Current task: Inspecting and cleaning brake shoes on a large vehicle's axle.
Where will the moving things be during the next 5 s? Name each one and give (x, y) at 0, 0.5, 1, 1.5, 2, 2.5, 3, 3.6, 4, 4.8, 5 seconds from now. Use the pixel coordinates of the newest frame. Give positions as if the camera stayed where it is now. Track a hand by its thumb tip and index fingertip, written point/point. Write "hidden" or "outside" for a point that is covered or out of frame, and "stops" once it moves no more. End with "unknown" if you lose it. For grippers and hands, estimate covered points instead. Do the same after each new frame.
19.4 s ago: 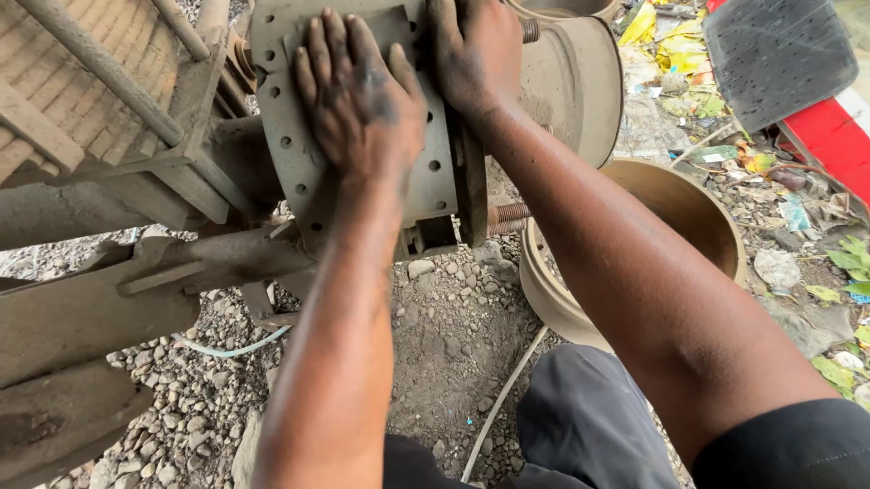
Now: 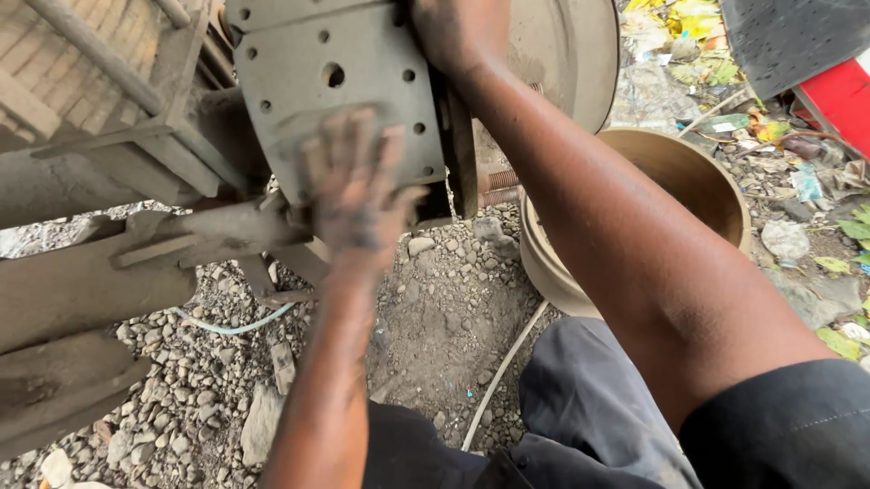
dark grey sandpaper sheet: (340, 156) (267, 176) (276, 162) (291, 37) (320, 139) (308, 123) (279, 31) (273, 40) (320, 155) (301, 137) (294, 55)
left hand: (428, 187)/(392, 124) (357, 203)/(315, 148) (358, 189)/(330, 134) outside (365, 135)/(327, 77) (351, 116)/(309, 56) (306, 3)/outside (305, 20)/outside (367, 155)/(321, 102) (358, 127)/(309, 78) (336, 16)/outside

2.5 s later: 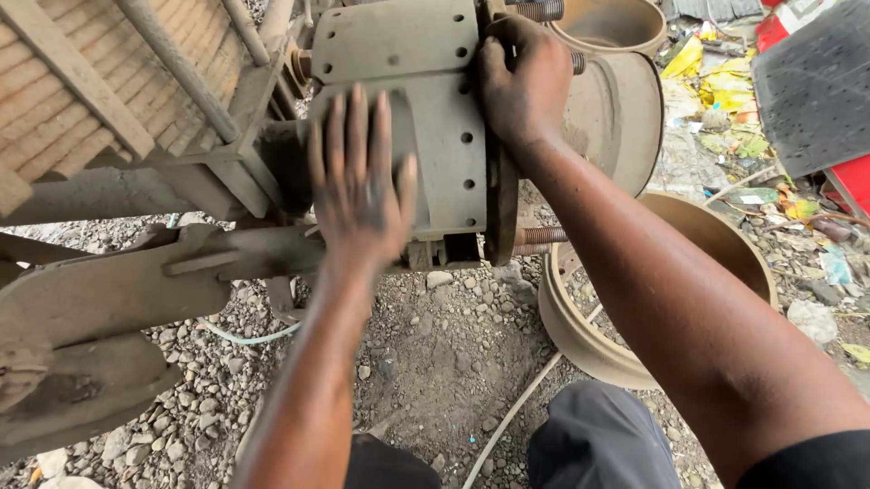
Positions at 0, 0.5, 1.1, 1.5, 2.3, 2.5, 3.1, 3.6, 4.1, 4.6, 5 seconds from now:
dark grey sandpaper sheet: (367, 156) (350, 69) (345, 78) (375, 187) (360, 169) (362, 93) (375, 134) (392, 205) (362, 141) (330, 97) (360, 211)
left hand: (408, 154)/(377, 96) (380, 48)/(352, 11) (378, 65)/(346, 20) (419, 192)/(383, 139) (414, 165)/(375, 116) (407, 63)/(371, 25) (419, 117)/(388, 74) (439, 210)/(409, 164) (405, 133)/(363, 79) (364, 83)/(320, 31) (400, 214)/(354, 160)

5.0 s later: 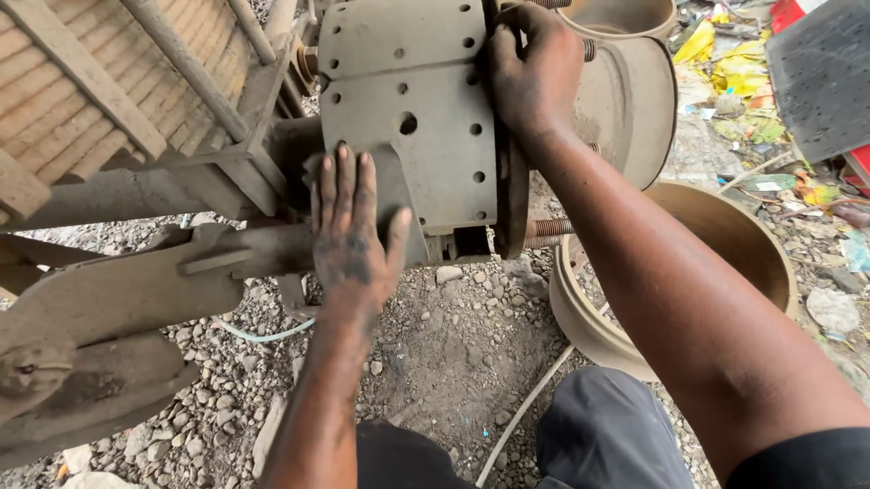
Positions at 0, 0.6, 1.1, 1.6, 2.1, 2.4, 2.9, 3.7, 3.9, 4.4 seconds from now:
dark grey sandpaper sheet: (367, 204) (388, 234) (363, 119) (413, 84) (432, 154) (428, 96) (411, 75) (420, 90) (449, 193) (435, 105)
left hand: (407, 206)/(361, 152) (420, 247)/(378, 199) (407, 111)/(357, 62) (464, 72)/(425, 20) (491, 161)/(469, 105) (487, 102)/(465, 37) (467, 70)/(434, 23) (483, 91)/(456, 35) (503, 210)/(483, 158) (491, 122)/(471, 64)
right hand: (504, 29)/(503, 20) (500, 24)/(501, 16) (495, 28)/(502, 31) (512, 8)/(512, 31) outside/(509, 33) (509, 3)/(504, 26) (517, 5)/(517, 24) (513, 8)/(517, 23) outside/(510, 35) (509, 9)/(509, 30)

